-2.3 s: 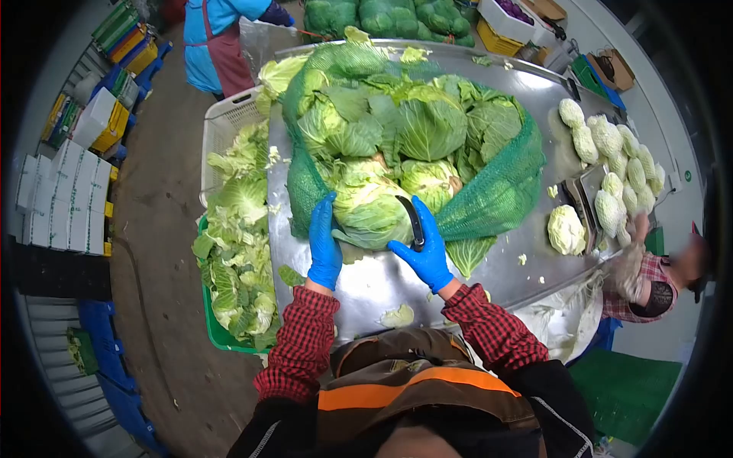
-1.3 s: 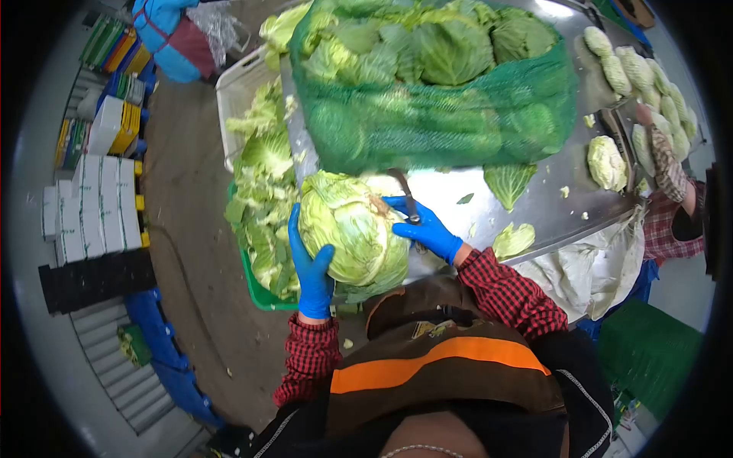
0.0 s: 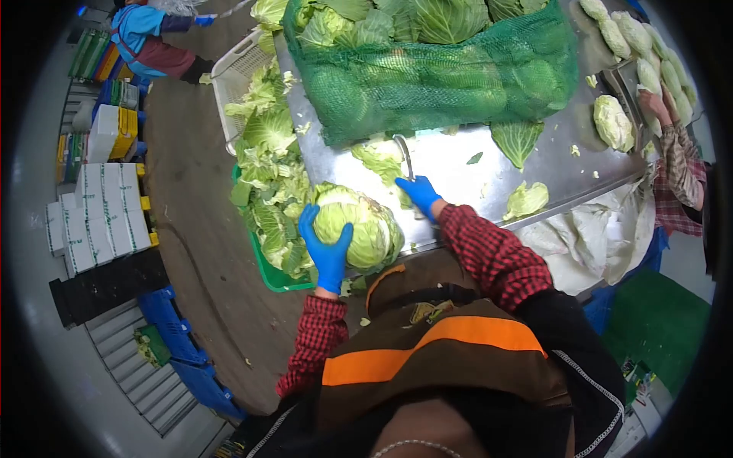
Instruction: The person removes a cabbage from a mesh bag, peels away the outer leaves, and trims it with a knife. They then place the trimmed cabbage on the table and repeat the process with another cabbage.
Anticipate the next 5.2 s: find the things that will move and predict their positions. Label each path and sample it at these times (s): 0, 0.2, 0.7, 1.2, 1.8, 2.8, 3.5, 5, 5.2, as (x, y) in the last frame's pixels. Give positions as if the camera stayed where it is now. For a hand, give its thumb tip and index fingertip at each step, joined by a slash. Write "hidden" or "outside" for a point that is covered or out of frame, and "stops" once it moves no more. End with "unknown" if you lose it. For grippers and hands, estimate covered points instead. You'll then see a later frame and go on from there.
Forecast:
green cabbage: (355, 227) (348, 230) (350, 222) (353, 213) (363, 208) (370, 207) (332, 229) stops
curved knife: (407, 164) (415, 161) (377, 212) (382, 201) hidden hidden (375, 168) (352, 148) (355, 178)
left hand: (348, 225)/(318, 209) (329, 227)/(304, 217) unknown
right hand: (393, 180)/(397, 184) (406, 184)/(417, 170) (394, 227)/(395, 218) (403, 223)/(402, 217) (407, 213)/(407, 205) (408, 212)/(412, 204) (384, 178)/(387, 169) (360, 167)/(368, 165) (364, 193)/(367, 190)

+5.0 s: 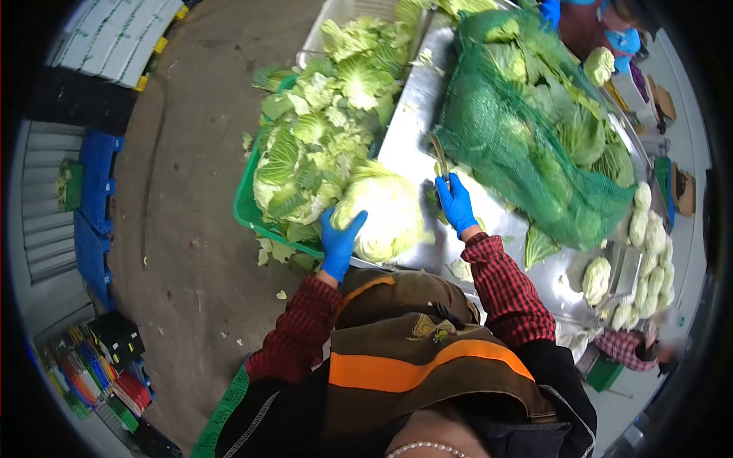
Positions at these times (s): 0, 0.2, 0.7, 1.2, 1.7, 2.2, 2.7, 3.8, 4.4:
green cabbage: (379, 214) (384, 215) (387, 213) (389, 213) (400, 216) (395, 218) (402, 217) (421, 227) (417, 228)
curved knife: (441, 160) (435, 189) (424, 213) (403, 176) (412, 182) (396, 122) (438, 212) (464, 252) (478, 210)
left hand: (365, 216)/(341, 206) (373, 220)/(349, 206) (382, 213)/(359, 194) (387, 214)/(353, 181) (404, 223)/(374, 185) (390, 228)/(345, 198) (405, 222)/(373, 182) (418, 233)/(404, 216) (399, 234)/(390, 211)
right hand: (437, 181)/(439, 183) (437, 208)/(434, 205) (437, 225)/(440, 225) (404, 200)/(415, 175) (412, 208)/(420, 179) (389, 144)/(401, 136) (450, 232)/(449, 230) (463, 255)/(464, 251) (464, 222)/(479, 218)

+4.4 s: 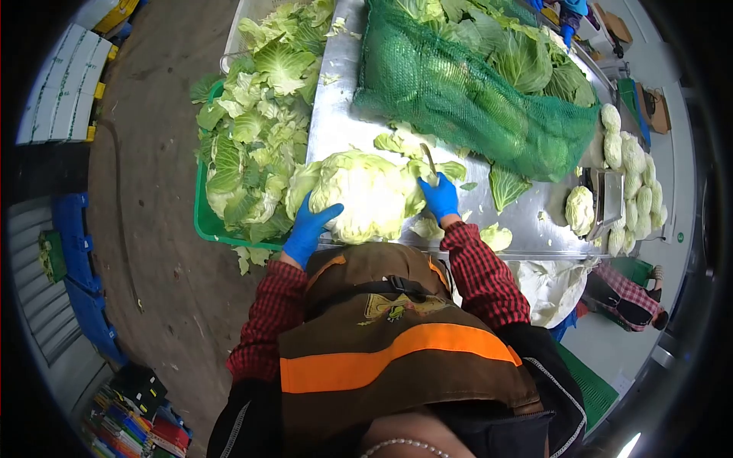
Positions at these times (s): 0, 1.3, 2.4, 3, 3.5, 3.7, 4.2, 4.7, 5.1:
green cabbage: (361, 197) (360, 178) (324, 196) (326, 196) (339, 196) (342, 197) stops
curved knife: (429, 164) (404, 140) (320, 92) (364, 114) (375, 160) (377, 191) (375, 199) (381, 172) (381, 129)
left hand: (341, 209)/(331, 188) (348, 174)/(327, 152) (307, 213)/(268, 196) (306, 184)/(287, 171) (333, 191)/(327, 181) (333, 194)/(327, 181) unknown
right hand: (417, 179)/(433, 172) (405, 158)/(411, 156) (312, 127)/(332, 101) (360, 133)/(373, 126) (380, 179)/(384, 176) (391, 208)/(393, 205) (388, 213)/(390, 211) (373, 189)/(382, 178) (370, 144)/(382, 138)

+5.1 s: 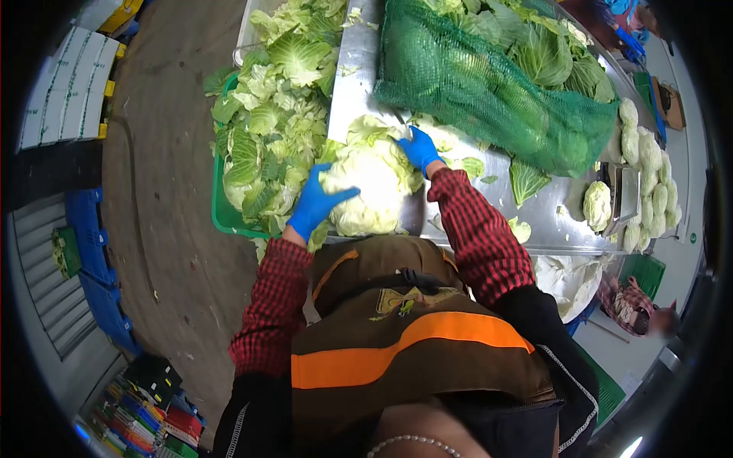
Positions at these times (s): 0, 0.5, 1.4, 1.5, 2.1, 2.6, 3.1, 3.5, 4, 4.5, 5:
green cabbage: (366, 190) (343, 196) (340, 199) (342, 198) (344, 204) (352, 171) (348, 171) (351, 172) (326, 181) (357, 184) (360, 177)
curved knife: (402, 121) (398, 132) (390, 152) (379, 151) (366, 145) (425, 142) (388, 158) (444, 141) (458, 148) (448, 148) (440, 148)
pale cabbage leaves: hidden hidden hidden hidden hidden hidden hidden hidden (458, 191) (458, 191) (427, 176)
left hand: (356, 200)/(334, 171) (337, 193)/(308, 159) (326, 192)/(318, 177) (330, 191)/(323, 174) (334, 202)/(321, 184) (346, 198)/(328, 173) (335, 192)/(335, 178) (322, 198)/(327, 185) (310, 193)/(340, 189) (318, 172)/(351, 164) (356, 177)/(350, 165)
right hand: (391, 136)/(402, 130) (312, 129)/(315, 114) (387, 171)/(387, 159) (373, 171)/(376, 157) (375, 161)/(375, 147) (405, 162)/(427, 141) (377, 170)/(384, 153) (418, 143)/(415, 141) (441, 153)/(427, 136) (367, 225)/(376, 168) (416, 158)/(421, 155)

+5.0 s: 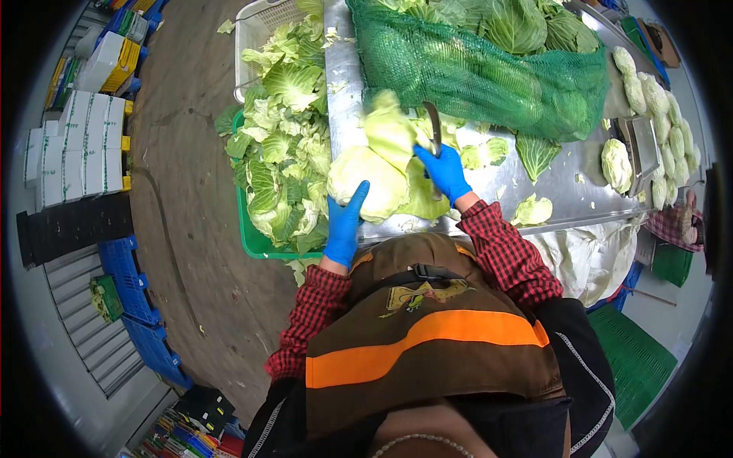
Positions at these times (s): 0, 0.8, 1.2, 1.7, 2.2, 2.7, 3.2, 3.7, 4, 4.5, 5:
green cabbage: (366, 183) (421, 162) (561, 188) (594, 191) stops
green cabbage: (514, 25) (514, 25) (514, 25) (514, 25) (514, 25) (509, 6) (419, 176) (407, 193) (410, 194) (396, 196) (428, 190)
curved knife: (435, 140) (524, 180) (574, 203) (605, 220) (556, 20) (528, 42) (485, 78) (421, 134) (398, 114) (447, 146) (490, 179)
pale cabbage leaves: (415, 166) (544, 167) (544, 167) (405, 146) hidden hidden hidden hidden hidden hidden hidden
large green cabbage leaf: hidden hidden hidden hidden hidden hidden hidden hidden hidden (454, 164) (484, 131)
left hand: (358, 183)/(353, 173) (392, 176)/(406, 156) (565, 181)/(558, 155) (464, 178)/(470, 152) (478, 14)/(464, 15) (465, 3)/(493, 4) (375, 160)/(373, 144) (427, 205)/(374, 163) (425, 186)/(364, 147) (377, 199)/(345, 175) (437, 189)/(418, 161)
right hand: (414, 154)/(420, 151) (513, 182)/(498, 169) (585, 217)/(569, 200) (609, 205)/(608, 207) (547, 11)/(542, 22) (528, 31)/(550, 11) (442, 188)/(435, 143) (413, 179)/(416, 133) (408, 142)/(415, 122) (459, 175)/(464, 181) (488, 211)/(489, 193)

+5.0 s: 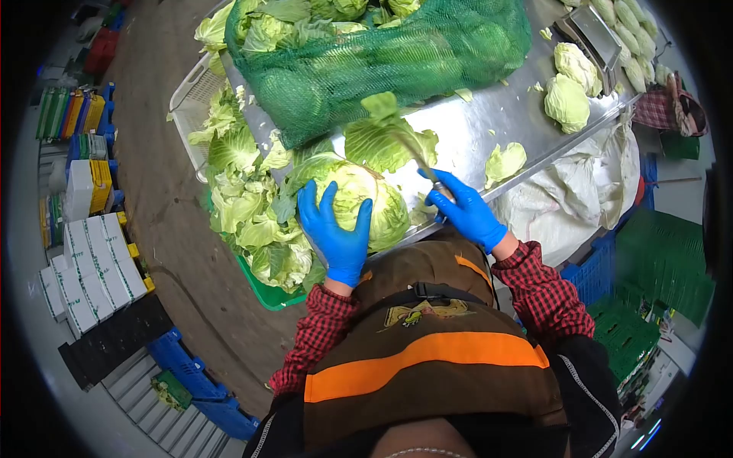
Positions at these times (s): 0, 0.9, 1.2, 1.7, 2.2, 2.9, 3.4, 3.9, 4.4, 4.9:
green cabbage: (360, 206) (350, 195) (353, 193) (341, 185) (333, 185) (332, 207) (338, 214) (319, 231) (319, 232) (313, 232)
curved knife: (421, 164) (380, 180) (382, 179) hidden hidden (377, 177) (292, 159) (246, 174) (277, 164) (305, 192)
bunch of outer cabbage leaves: hidden hidden hidden hidden hidden (303, 158) (259, 179) (223, 186) (182, 215) (182, 215)
left hand: (367, 202)/(335, 186) (356, 195)/(328, 174) (356, 191)/(330, 169) (339, 176)/(319, 155) (307, 151)/(300, 141) (301, 207)/(282, 186) (315, 220)/(301, 211) (295, 255)/(292, 255) (295, 246)/(291, 236) (290, 243)/(286, 234)
right hand: (432, 198)/(429, 178) (404, 199)/(402, 189) (406, 193)/(404, 182) (396, 193)/(394, 182) (382, 184)/(380, 175) (395, 185)/(399, 180) (300, 173)/(310, 165) (258, 177)/(251, 167) (285, 175)/(289, 164) (317, 198)/(320, 193)

